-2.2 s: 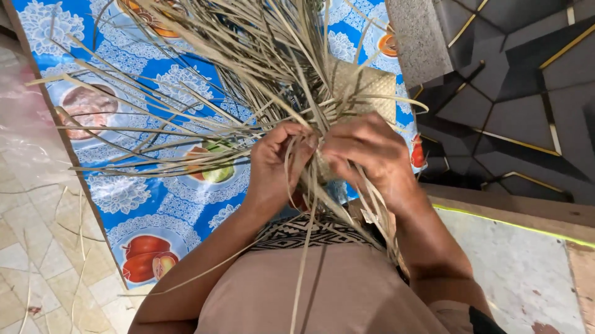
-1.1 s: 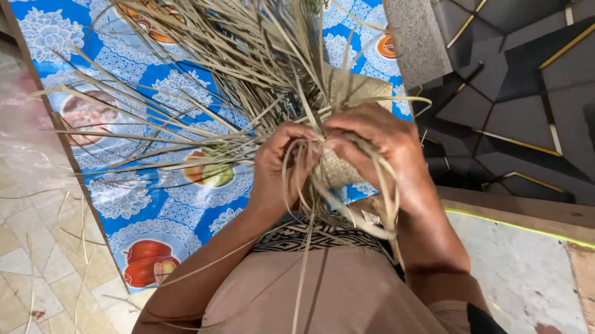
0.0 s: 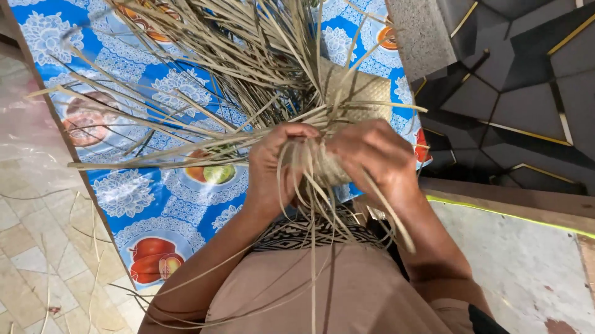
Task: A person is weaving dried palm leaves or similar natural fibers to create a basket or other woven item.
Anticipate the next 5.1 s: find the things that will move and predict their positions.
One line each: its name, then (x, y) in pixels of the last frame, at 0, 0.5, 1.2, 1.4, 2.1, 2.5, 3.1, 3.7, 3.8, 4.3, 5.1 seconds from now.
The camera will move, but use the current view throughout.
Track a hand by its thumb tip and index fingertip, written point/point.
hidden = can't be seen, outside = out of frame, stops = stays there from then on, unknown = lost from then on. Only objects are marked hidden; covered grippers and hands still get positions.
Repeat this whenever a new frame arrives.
partly woven palm-leaf basket: (346, 109) (348, 111) (349, 114) (346, 117) (344, 114) (348, 103) (348, 101) (309, 95) (325, 100) (340, 107) (334, 90)
left hand: (318, 144)/(321, 139) (319, 149)/(322, 151) (318, 152)/(320, 144) (328, 159)/(327, 147) (314, 128)/(315, 141) (314, 115)/(313, 117) (312, 114)/(303, 112) (96, 16)/(89, 29) (65, 11)/(70, 15) (300, 148)/(296, 137) (316, 121)/(307, 104)
right hand: (332, 152)/(329, 147) (313, 123)/(313, 117) (348, 127)/(334, 126) (337, 104)/(320, 111) (356, 173)/(338, 157) (295, 186)/(299, 157) (306, 196)/(303, 183) (429, 127)/(428, 140) (432, 123)/(433, 138) (466, 108)/(470, 93) (315, 113)/(309, 109)

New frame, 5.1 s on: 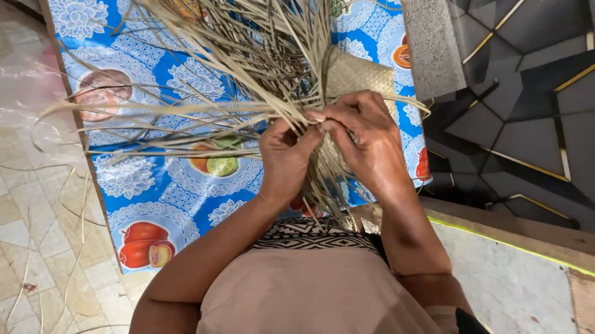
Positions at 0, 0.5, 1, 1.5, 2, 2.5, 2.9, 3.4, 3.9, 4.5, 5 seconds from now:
partly woven palm-leaf basket: (349, 97) (356, 114) (350, 103) (344, 115) (339, 116) (348, 119) (351, 119) (349, 119) (343, 108) (346, 108) (346, 114)
left hand: (327, 125)/(321, 108) (328, 122)/(318, 86) (252, 136)/(242, 102) (294, 150)/(277, 145) (290, 149)/(290, 165) (297, 153)/(307, 155) (304, 160)/(313, 161) (298, 153)/(308, 157) (298, 156)/(305, 156) (299, 154)/(306, 146) (299, 149)/(309, 144)
right hand: (328, 117)/(322, 113) (217, 215)/(206, 215) (305, 139)/(298, 135) (361, 152)/(363, 131) (343, 182)/(345, 140) (372, 166)/(377, 135) (360, 154)/(369, 125) (330, 176)/(325, 143) (301, 139)/(295, 134) (302, 139)/(301, 137) (309, 165)/(300, 162)

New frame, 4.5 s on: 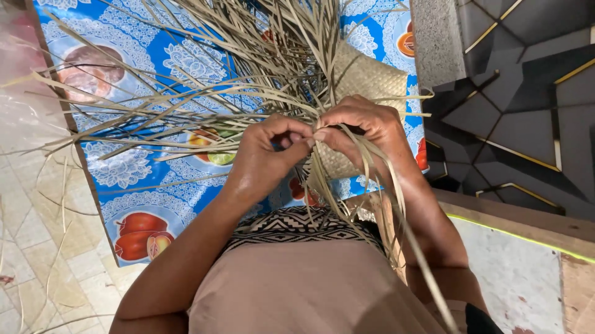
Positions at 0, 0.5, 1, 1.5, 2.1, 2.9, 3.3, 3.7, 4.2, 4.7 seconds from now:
left hand: (309, 143)/(316, 136) (309, 139)/(319, 134) (316, 132)/(319, 132) (313, 131)/(312, 131) (315, 130)/(316, 127) (324, 133)/(323, 131) (315, 130)/(320, 122) (319, 134)/(326, 134) (316, 121)/(320, 126) (322, 137)/(325, 149)
right hand: (315, 129)/(314, 127) (322, 156)/(314, 152) (318, 122)/(317, 118) (329, 153)/(316, 157) (330, 130)/(323, 125) (333, 120)/(338, 112) (341, 136)/(330, 136) (339, 114)/(329, 113) (334, 153)/(328, 147) (326, 103)/(320, 88)

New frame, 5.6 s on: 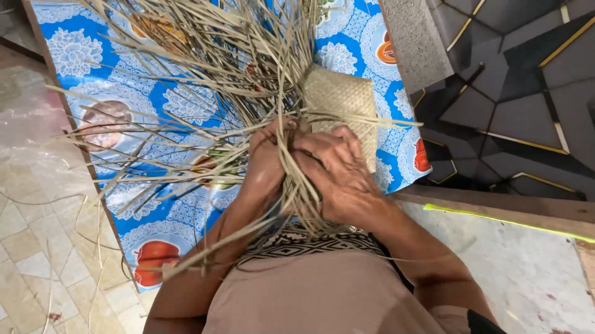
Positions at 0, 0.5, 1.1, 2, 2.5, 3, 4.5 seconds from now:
left hand: (309, 132)/(306, 133) (288, 105)/(284, 103) (90, 55)/(117, 57) (301, 131)/(299, 127) (309, 136)/(299, 115) (307, 132)/(291, 102) (286, 156)/(291, 164)
right hand: (295, 189)/(293, 163) (311, 245)/(312, 217) (420, 149)/(441, 140) (374, 136)/(379, 125) (309, 128)/(303, 126) (266, 177)/(248, 172) (344, 183)/(332, 142)

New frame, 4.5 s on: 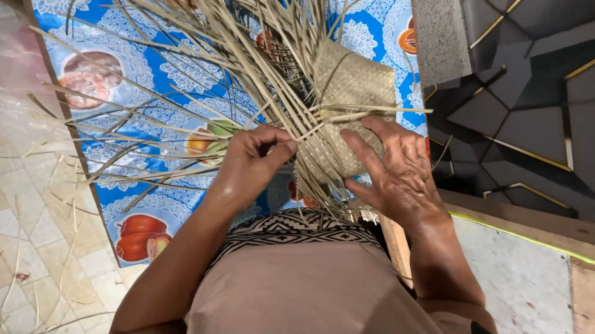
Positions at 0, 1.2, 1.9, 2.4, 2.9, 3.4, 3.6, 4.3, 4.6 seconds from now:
partly woven palm-leaf basket: (346, 109) (346, 107) (347, 105) (342, 101) (340, 104) (344, 101) (348, 104) (354, 98) (354, 102)
left hand: (295, 143)/(298, 151) (291, 144)/(298, 155) (294, 146)/(298, 161) (294, 139)/(293, 159) (289, 141)/(305, 142) (302, 145)/(310, 139) (298, 136)/(309, 134) (297, 130)/(302, 128) (307, 132)/(312, 141)
right hand: (350, 177)/(346, 134) (326, 167)/(324, 148) (307, 157)/(298, 143) (309, 145)/(300, 120) (297, 132)/(301, 124) (298, 133)/(304, 135) (307, 154)/(299, 156) (307, 146)/(305, 143) (305, 150)/(300, 153)

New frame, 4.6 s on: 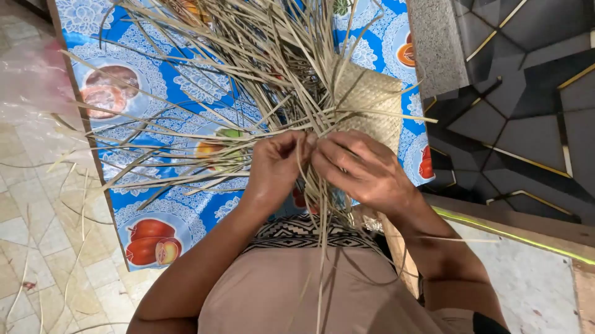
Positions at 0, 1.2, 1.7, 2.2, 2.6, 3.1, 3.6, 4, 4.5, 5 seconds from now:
partly woven palm-leaf basket: (358, 109) (357, 112) (351, 110) (349, 113) (349, 112) (351, 119) (350, 114) (349, 117) (344, 122) (341, 120)
left hand: (313, 138)/(318, 147) (322, 142)/(324, 141) (311, 134)/(311, 135) (315, 140)/(317, 142) (312, 136)/(313, 138) (319, 149)/(316, 164) (319, 140)/(318, 153) (313, 138)/(312, 153) (311, 137)/(306, 147) (302, 118)/(299, 126)
right hand: (313, 153)/(308, 156) (317, 122)/(307, 114) (323, 169)/(320, 154) (326, 126)/(321, 121) (324, 160)/(318, 160) (311, 117)/(297, 110) (359, 129)/(334, 124) (359, 173)/(334, 161) (351, 176)/(334, 161) (294, 215)/(302, 211)

